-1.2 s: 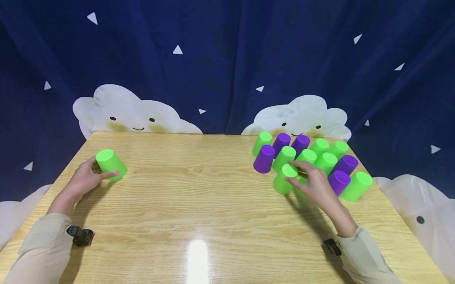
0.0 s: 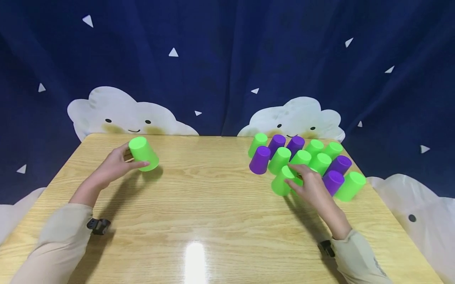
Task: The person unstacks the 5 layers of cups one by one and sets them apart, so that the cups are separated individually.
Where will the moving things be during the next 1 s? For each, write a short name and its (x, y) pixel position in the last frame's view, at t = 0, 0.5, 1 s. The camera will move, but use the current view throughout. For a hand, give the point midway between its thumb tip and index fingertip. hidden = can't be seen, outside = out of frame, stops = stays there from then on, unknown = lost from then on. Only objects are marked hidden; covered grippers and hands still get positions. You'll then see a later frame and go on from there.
green plastic cup: (144, 154) (223, 164) (257, 177)
left hand: (150, 153) (227, 165) (262, 176)

